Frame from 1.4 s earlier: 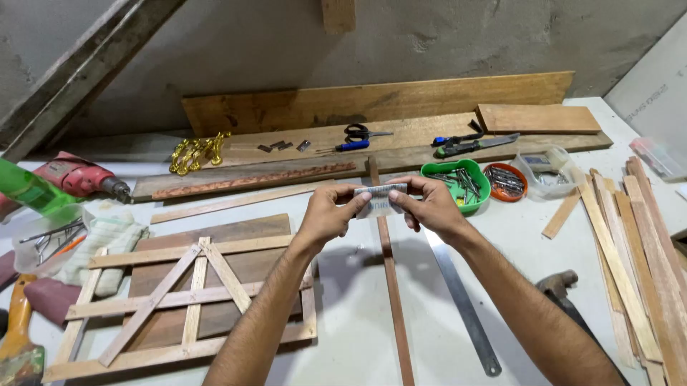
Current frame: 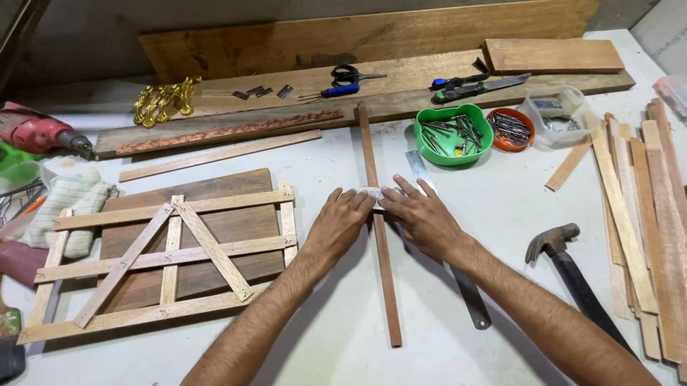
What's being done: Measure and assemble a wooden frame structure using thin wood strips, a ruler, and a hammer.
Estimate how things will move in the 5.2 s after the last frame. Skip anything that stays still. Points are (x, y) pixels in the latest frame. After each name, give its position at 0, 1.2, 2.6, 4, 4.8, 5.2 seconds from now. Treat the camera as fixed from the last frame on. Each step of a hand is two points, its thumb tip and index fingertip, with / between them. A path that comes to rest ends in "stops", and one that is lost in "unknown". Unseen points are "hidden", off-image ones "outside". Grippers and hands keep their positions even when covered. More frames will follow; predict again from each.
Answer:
folded piece of sandpaper: (371, 198) (374, 215) (376, 235) (377, 230) (367, 172) (374, 234)
left hand: (356, 209)/(368, 198) (360, 238)/(373, 217) (366, 263)/(375, 240) (363, 257)/(377, 233) (353, 187)/(362, 178) (360, 260)/(372, 237)
right hand: (392, 220)/(381, 203) (403, 234)/(383, 214) (407, 257)/(384, 233) (407, 251)/(383, 229) (395, 190)/(371, 169) (404, 254)/(379, 231)

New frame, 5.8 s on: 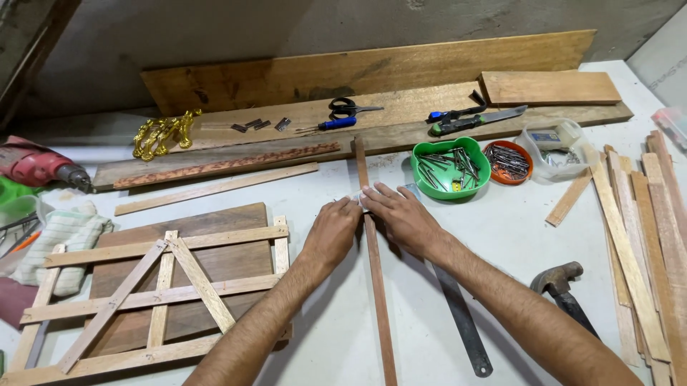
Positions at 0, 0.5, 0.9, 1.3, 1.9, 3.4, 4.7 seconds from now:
folded piece of sandpaper: (362, 203) (421, 217) (504, 227) (501, 227) (495, 227) stops
reddish-brown wood strip: (375, 257) (375, 257) (375, 257) (375, 257) (375, 257) (331, 200) (364, 227)
left hand: (342, 219)/(355, 205) (408, 209)/(400, 211) (491, 218)/(470, 219) (489, 219)/(471, 216) (440, 201)/(425, 196) (283, 196)/(290, 181) (348, 259)/(326, 249)
right hand: (380, 219)/(363, 199) (431, 208)/(436, 203) (514, 216)/(524, 218) (515, 215)/(519, 212) (489, 205)/(491, 196) (363, 222)/(354, 226) (402, 243)/(414, 227)

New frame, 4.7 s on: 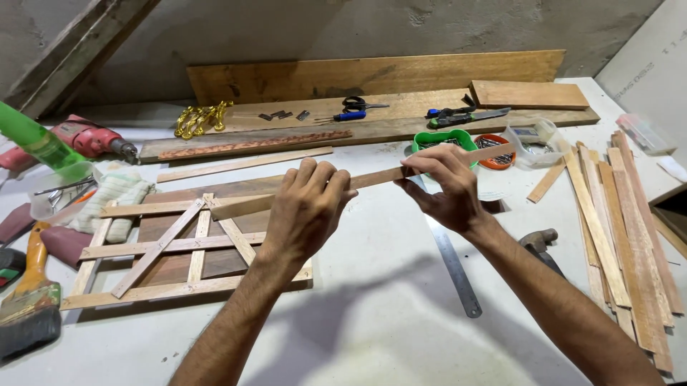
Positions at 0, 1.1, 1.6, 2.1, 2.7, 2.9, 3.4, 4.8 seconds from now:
reddish-brown wood strip: (365, 180) (239, 140) (259, 148) (257, 137) stops
bunch of thin wood strips: (620, 236) (620, 236) (620, 236) (620, 236) (620, 236) (620, 236) (620, 236) (641, 232)
left hand: (353, 193)/(336, 184) (211, 138)/(208, 129) (223, 136)/(219, 125) (235, 152)/(228, 134) (361, 165)/(358, 147) (450, 174)/(447, 155) (571, 233)/(573, 218) (584, 260)/(610, 229)
right hand: (395, 182)/(405, 166) (287, 128)/(284, 119) (296, 131)/(296, 122) (305, 140)/(305, 126) (445, 167)/(450, 155) (528, 189)/(533, 173) (652, 244)/(656, 235) (616, 258)/(655, 239)

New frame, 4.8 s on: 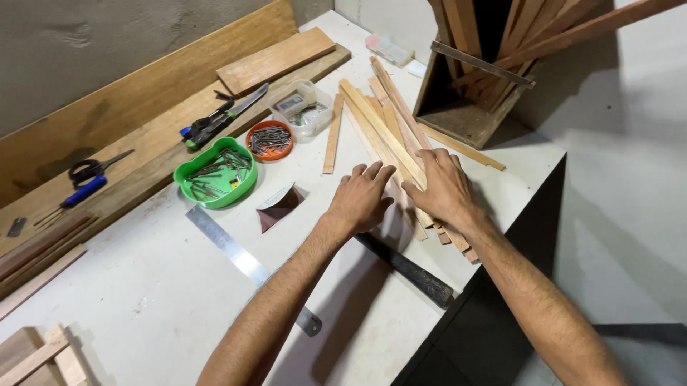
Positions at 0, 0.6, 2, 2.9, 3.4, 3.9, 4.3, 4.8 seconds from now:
wooden lattice frame with diagonal braces: (38, 365) (38, 365) outside outside (11, 341) outside outside outside
bunch of thin wood strips: (403, 161) (136, 315) stops
left hand: (387, 203)/(389, 165) (242, 250)/(232, 214) outside outside outside outside outside unknown
right hand: (406, 186)/(422, 151) (269, 221)/(268, 175) outside outside (2, 383)/outside outside outside outside

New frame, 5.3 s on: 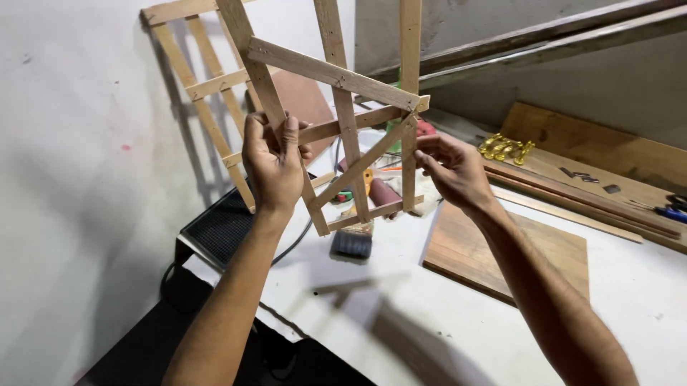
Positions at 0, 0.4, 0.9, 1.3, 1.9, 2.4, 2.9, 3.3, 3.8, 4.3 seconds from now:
wooden lattice frame with diagonal braces: (345, 118) (282, 140) (278, 151) (277, 226) stops
rectangular brown wooden board: (510, 255) (510, 255) (510, 255) (510, 255) (510, 255) (510, 255) (519, 276) (518, 278) (583, 326) (603, 346)
left hand: (293, 119)/(291, 120) (216, 140)/(213, 136) (240, 151)/(211, 147) (250, 162)/(208, 145) (409, 169)/(397, 144) (546, 229)/(542, 206) (484, 251)/(453, 221) (485, 250)/(447, 222) (555, 295)/(516, 261) (589, 318)/(550, 277)
right hand: (418, 154)/(412, 145) (331, 163)/(328, 161) (324, 165)/(324, 159) (336, 165)/(338, 152) (485, 169)/(497, 149) (665, 260)/(678, 246) (608, 309)/(626, 297) (616, 322)/(621, 304) outside outside

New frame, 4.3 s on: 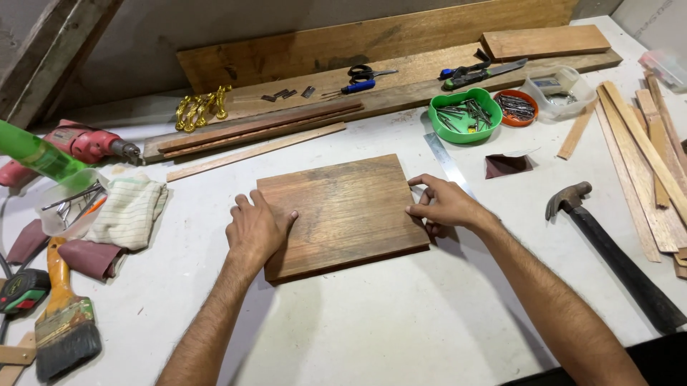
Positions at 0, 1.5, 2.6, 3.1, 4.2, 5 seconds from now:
pale thin wood strip: hidden (668, 152) (380, 109) (289, 187) (310, 178) (326, 169)
bunch of thin wood strips: (646, 161) (668, 180) (626, 151) stops
left hand: (297, 216)/(256, 206) (630, 196)/(647, 168) (404, 118)/(406, 101) (313, 180)/(305, 171) (326, 177)/(324, 173) (321, 199)/(310, 190)
right hand: (410, 210)/(413, 185) (678, 217)/outside (481, 128)/(465, 114) (379, 167)/(374, 157) (376, 165)/(374, 161) (367, 169)/(364, 160)

